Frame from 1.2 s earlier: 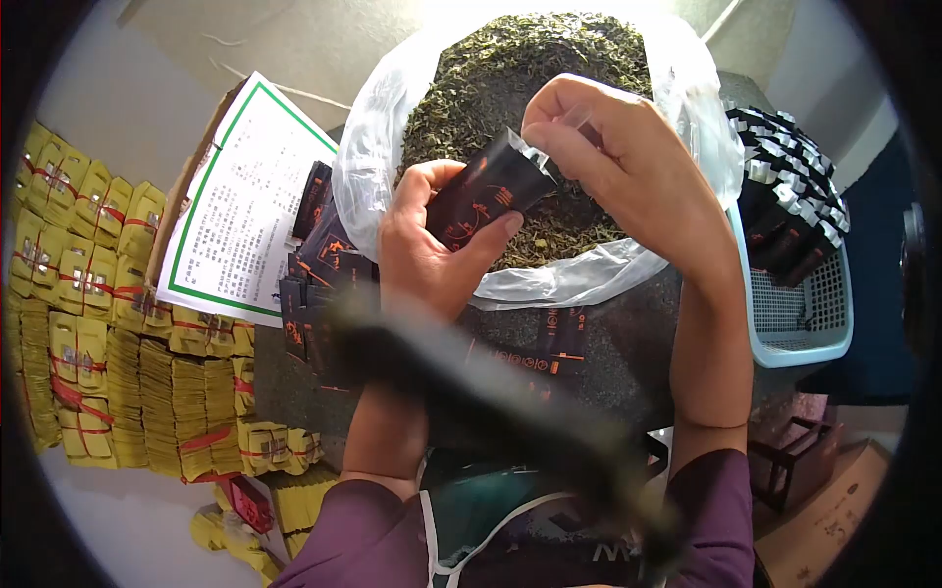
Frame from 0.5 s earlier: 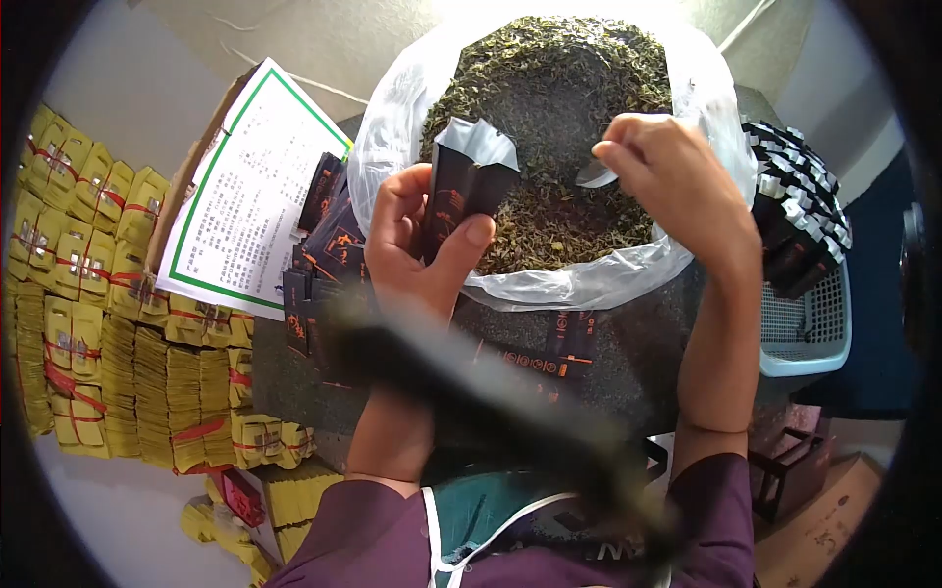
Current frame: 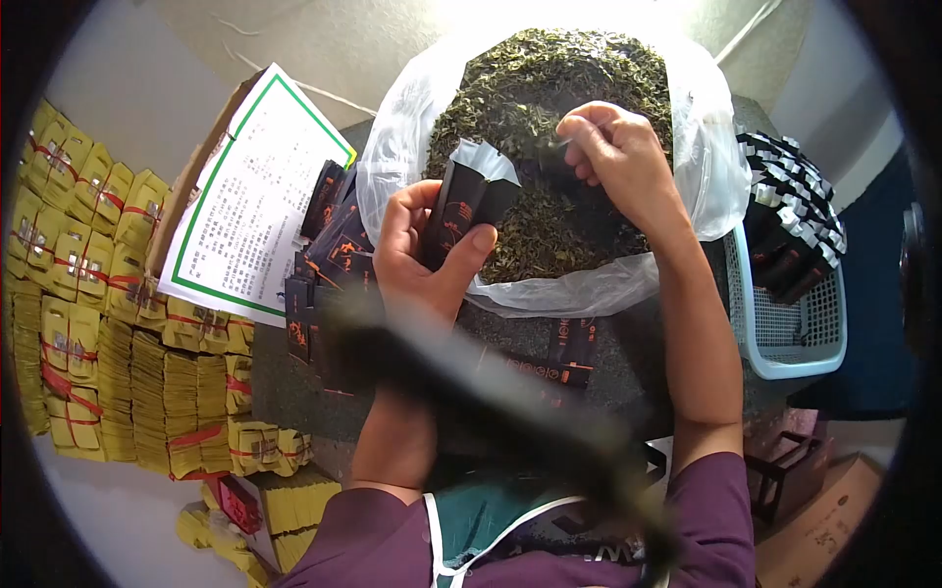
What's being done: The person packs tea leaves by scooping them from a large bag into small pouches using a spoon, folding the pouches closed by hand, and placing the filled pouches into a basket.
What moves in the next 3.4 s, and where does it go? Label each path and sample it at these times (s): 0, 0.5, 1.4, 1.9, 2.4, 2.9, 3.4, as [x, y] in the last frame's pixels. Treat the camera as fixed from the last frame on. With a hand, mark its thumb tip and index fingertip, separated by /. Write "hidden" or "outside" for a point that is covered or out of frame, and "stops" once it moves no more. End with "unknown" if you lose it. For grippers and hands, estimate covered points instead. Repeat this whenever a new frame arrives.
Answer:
black tea pouch with orange lettering: [468, 203] [495, 203] [533, 189] [533, 187] [533, 207] [537, 274] [475, 385]
translucent plastic spoon: [562, 143] [595, 136] [613, 132] [651, 141] [626, 182] [783, 238] hidden
left hand: [492, 226]/[451, 187] [517, 228]/[475, 188] [560, 218]/[516, 170] [564, 212]/[509, 161] [565, 235]/[512, 176] [512, 331]/[560, 264] [409, 330]/[495, 320]
right hand: [574, 123]/[565, 133] [636, 99]/[614, 119] [637, 130]/[628, 112] [684, 109]/[672, 121] [629, 184]/[614, 169] [795, 302]/[810, 246] [563, 397]/[586, 357]

